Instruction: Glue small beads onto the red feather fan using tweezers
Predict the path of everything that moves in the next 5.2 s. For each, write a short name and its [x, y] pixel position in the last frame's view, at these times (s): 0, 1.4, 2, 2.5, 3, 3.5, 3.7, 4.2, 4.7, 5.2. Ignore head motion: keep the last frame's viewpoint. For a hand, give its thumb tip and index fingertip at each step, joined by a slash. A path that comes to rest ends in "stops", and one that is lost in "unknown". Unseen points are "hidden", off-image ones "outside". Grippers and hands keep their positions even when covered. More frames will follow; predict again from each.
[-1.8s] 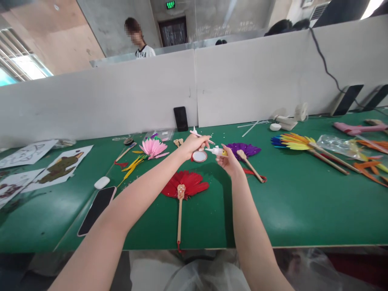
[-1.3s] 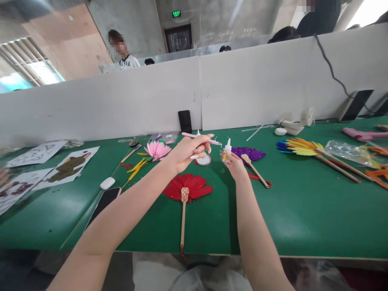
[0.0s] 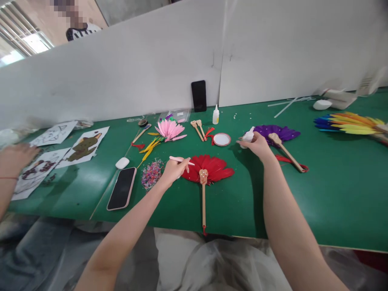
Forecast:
right hand: [243, 135]/[242, 135] [243, 136]/[242, 136] [242, 136]/[242, 136] [242, 137]/[241, 136] [242, 137]/[241, 137] [242, 137]/[240, 137] [241, 137]/[240, 136] [260, 126]/[263, 119] [220, 157]/[217, 157] [204, 171]/[196, 173]

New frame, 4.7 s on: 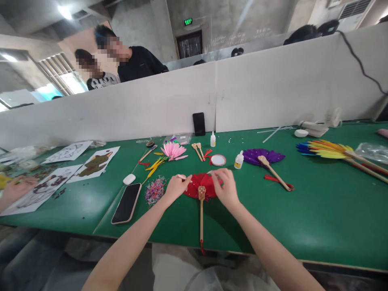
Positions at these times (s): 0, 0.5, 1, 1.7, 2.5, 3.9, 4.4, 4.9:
pink tweezers: [183, 177] [184, 178] [184, 177] [183, 176] [178, 171] [185, 173] [210, 153] [210, 149]
left hand: [193, 176]/[187, 186] [191, 176]/[187, 189] [191, 175]/[187, 188] [192, 176]/[187, 185] [187, 169]/[182, 183] [192, 172]/[187, 184] [218, 151]/[214, 162] [216, 152]/[212, 152]
right hand: [215, 173]/[213, 174] [203, 186]/[196, 188] [200, 188]/[194, 186] [200, 187]/[195, 186] [201, 186]/[196, 191] [192, 205]/[193, 212] [206, 241]/[201, 238] [212, 228]/[204, 232]

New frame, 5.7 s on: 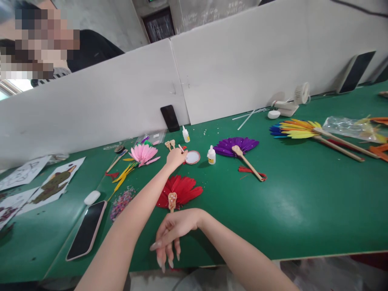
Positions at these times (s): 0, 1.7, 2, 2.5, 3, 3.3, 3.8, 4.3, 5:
pink tweezers: [181, 149] hidden [165, 148] [160, 143] [149, 145] [147, 146] [116, 152] [128, 173] [132, 186]
right hand: [158, 254]/[161, 263] [182, 154]/[184, 154] [186, 153]/[189, 152] [184, 153]/[187, 152] [168, 151]/[169, 145] [164, 151]/[164, 149] [156, 144]/[154, 156] [157, 143]/[160, 166] [153, 151]/[161, 170]

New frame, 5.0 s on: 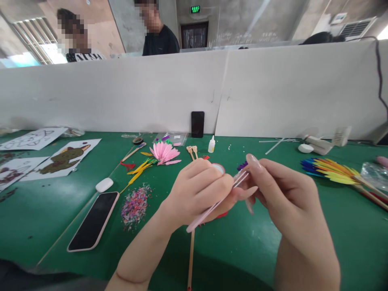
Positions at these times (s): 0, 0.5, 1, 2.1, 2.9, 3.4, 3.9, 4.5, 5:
pink tweezers: [218, 201] [208, 182] [212, 167] [215, 196] [209, 175] [217, 168] [213, 180] [217, 201] [216, 204]
left hand: [241, 187]/[236, 191] [229, 172]/[225, 196] [220, 156]/[209, 189] [242, 192]/[241, 204] [218, 167]/[226, 190] [223, 156]/[223, 183] [229, 173]/[233, 193] [250, 206]/[246, 194] [249, 209]/[242, 200]
right hand: [247, 166]/[244, 188] [253, 170]/[249, 198] [260, 167]/[256, 201] [258, 171]/[261, 210] [258, 165]/[243, 195] [252, 165]/[245, 190] [263, 160]/[248, 186] [258, 168]/[256, 201] [253, 169]/[259, 205]

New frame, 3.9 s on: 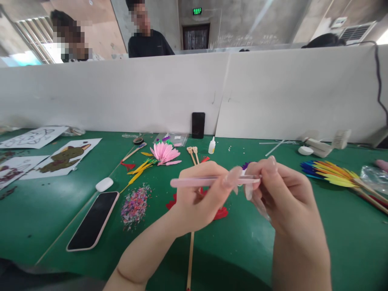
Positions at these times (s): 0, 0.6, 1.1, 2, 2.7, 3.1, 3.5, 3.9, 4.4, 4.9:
pink tweezers: [214, 181] [218, 201] [216, 204] [211, 188] [210, 185] [210, 204] [221, 219] [216, 201] [207, 169] [217, 171]
left hand: [230, 174]/[233, 194] [251, 206]/[247, 195] [249, 209]/[243, 201] [237, 184]/[230, 207] [236, 191]/[230, 211] [245, 203]/[238, 203] [247, 204]/[242, 199] [236, 188]/[238, 193] [226, 165]/[227, 183] [229, 162]/[228, 189]
right hand: [264, 162]/[248, 187] [259, 169]/[257, 202] [253, 171]/[259, 206] [250, 179]/[257, 210] [246, 178]/[258, 214] [253, 168]/[251, 203] [249, 166]/[250, 199] [244, 163]/[242, 194] [243, 168]/[242, 191] [250, 167]/[247, 195]

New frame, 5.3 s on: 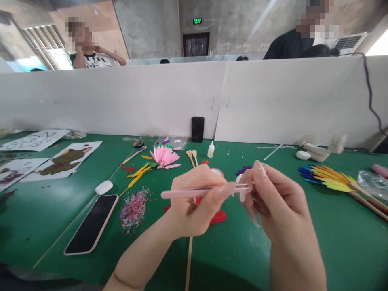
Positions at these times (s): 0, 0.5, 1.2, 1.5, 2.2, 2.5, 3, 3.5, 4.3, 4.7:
pink tweezers: [205, 192] [218, 218] [216, 214] [209, 209] [211, 204] [206, 176] [206, 180] [196, 200] [191, 179] [197, 181]
left hand: [228, 186]/[230, 198] [247, 208]/[240, 200] [240, 202]/[238, 198] [232, 196]/[233, 194] [236, 198]/[236, 194] [225, 172]/[223, 189] [230, 179]/[226, 188] [215, 200]/[198, 218] [204, 172]/[202, 200] [216, 178]/[211, 203]
right hand: [254, 169]/[245, 194] [252, 172]/[251, 200] [249, 172]/[248, 198] [249, 171]/[245, 196] [246, 177]/[243, 192] [247, 177]/[243, 185] [235, 175]/[233, 185] [227, 191]/[228, 202] [236, 177]/[234, 193] [240, 170]/[237, 195]

